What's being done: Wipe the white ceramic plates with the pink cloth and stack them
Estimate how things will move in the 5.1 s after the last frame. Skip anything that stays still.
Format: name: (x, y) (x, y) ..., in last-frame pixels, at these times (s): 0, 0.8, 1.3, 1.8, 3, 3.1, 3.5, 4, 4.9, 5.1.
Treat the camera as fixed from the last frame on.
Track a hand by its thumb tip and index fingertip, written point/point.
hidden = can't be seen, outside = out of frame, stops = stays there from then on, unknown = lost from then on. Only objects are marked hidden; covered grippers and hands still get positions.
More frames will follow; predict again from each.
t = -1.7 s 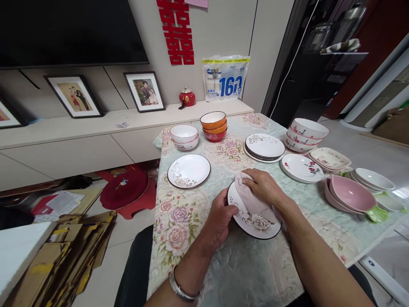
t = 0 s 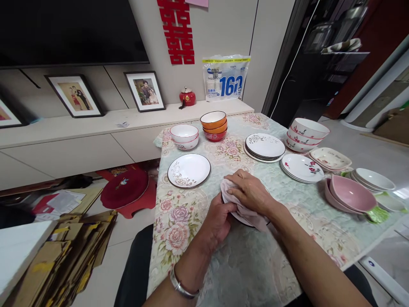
white floral plate with dark rim: (246, 203) (245, 198) (245, 198) (245, 198) (249, 204) (251, 205) stops
pink cloth: (243, 204) (256, 213) (254, 214) (255, 216) (250, 219) (250, 223) (251, 226) (250, 222) (252, 219) (255, 230)
left hand: (241, 210)/(240, 193) (236, 215)/(240, 190) (237, 215)/(240, 191) (237, 216)/(240, 191) (235, 214)/(239, 189) (234, 217)/(239, 190) (235, 221)/(242, 194) stops
right hand: (232, 188)/(225, 181) (239, 196)/(232, 194) (234, 198)/(228, 196) (236, 201)/(229, 198) (237, 201)/(228, 192) (237, 204)/(225, 198) (243, 205)/(234, 204) (248, 201)/(242, 199) (249, 198)/(241, 197) (242, 203)/(233, 203)

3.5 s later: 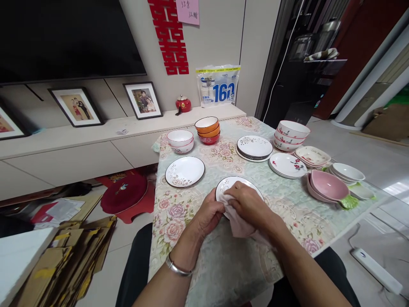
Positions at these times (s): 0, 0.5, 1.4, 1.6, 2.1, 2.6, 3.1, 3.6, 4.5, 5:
pink cloth: (240, 217) (240, 214) (242, 212) (243, 221) (248, 223) (257, 222) (244, 209) (242, 207) stops
right hand: (233, 199)/(226, 199) (238, 196)/(233, 195) (239, 193)/(232, 193) (232, 198)/(224, 198) (235, 204)/(225, 204) (246, 205)/(236, 204) (239, 189)/(234, 188) (236, 188)/(232, 185) stops

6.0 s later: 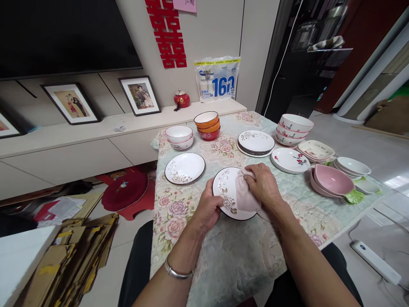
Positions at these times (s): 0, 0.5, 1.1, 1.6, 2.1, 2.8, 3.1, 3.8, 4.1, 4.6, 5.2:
white floral plate with dark rim: (237, 194) (233, 194) (232, 193) (232, 193) (231, 193) (229, 193) (229, 193) (237, 193) stops
pink cloth: (247, 193) (249, 195) (248, 193) (247, 194) (246, 194) (244, 194) (245, 194) (248, 194) (246, 195) (239, 200) (240, 197)
left hand: (223, 205)/(222, 176) (222, 202)/(221, 180) (223, 199)/(222, 181) (227, 200)/(221, 179) (226, 199)/(218, 180) (224, 190)/(217, 178) (223, 193)/(217, 179) (229, 200)/(225, 182) (229, 198)/(226, 182) (229, 200)/(228, 182) (228, 203)/(229, 183)
right hand: (247, 176)/(245, 169) (244, 176)/(241, 170) (243, 176)/(241, 170) (244, 176)/(241, 171) (242, 176)/(240, 172) (241, 176)/(238, 171) (239, 176)/(239, 173) (244, 177)/(244, 170) (245, 178)/(242, 171) (233, 186)/(226, 178) (237, 183)/(231, 175)

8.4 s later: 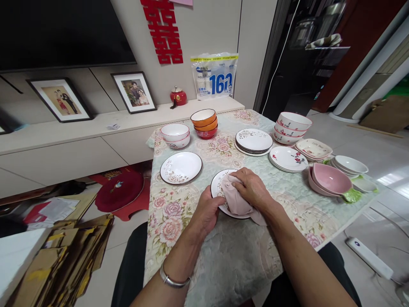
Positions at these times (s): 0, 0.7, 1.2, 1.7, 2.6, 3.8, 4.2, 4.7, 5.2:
white floral plate with dark rim: (234, 194) (234, 195) (234, 194) (234, 194) (237, 193) (241, 200) (233, 192) (238, 197) (241, 205)
pink cloth: (238, 198) (238, 197) (238, 197) (238, 197) (238, 205) (239, 193) (245, 192) (234, 208) (242, 196)
left hand: (228, 202)/(227, 181) (227, 203)/(227, 181) (226, 203)/(227, 181) (225, 205)/(225, 183) (227, 209)/(228, 184) (232, 213)/(234, 180) (228, 204)/(225, 179) (230, 214)/(230, 194) (230, 217)/(236, 187)
right hand: (235, 182)/(229, 176) (235, 183)/(229, 176) (235, 183)/(229, 177) (236, 182)/(230, 178) (232, 189)/(226, 189) (238, 175)/(236, 172) (243, 173)/(245, 170) (224, 188)/(220, 189) (237, 177)/(232, 174)

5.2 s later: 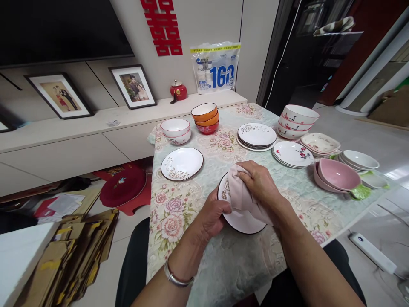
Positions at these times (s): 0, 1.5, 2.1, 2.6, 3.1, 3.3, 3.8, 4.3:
white floral plate with dark rim: (243, 202) (238, 188) (249, 206) (238, 192) (249, 209) (243, 197) (247, 198) (248, 202)
pink cloth: (244, 193) (252, 189) (244, 198) (250, 189) (249, 199) (252, 193) (246, 192) (258, 197)
left hand: (232, 214)/(238, 183) (234, 202)/(228, 175) (235, 216)/(240, 192) (235, 207)/(233, 182) (237, 217)/(243, 195) (239, 205)/(238, 181) (239, 216)/(240, 180) (238, 210)/(241, 183)
right hand: (240, 173)/(234, 170) (251, 166)/(251, 169) (234, 180)/(228, 173) (250, 167)/(249, 167) (237, 178)/(236, 179) (248, 168)/(248, 171) (239, 173)/(236, 163) (248, 174)/(250, 178)

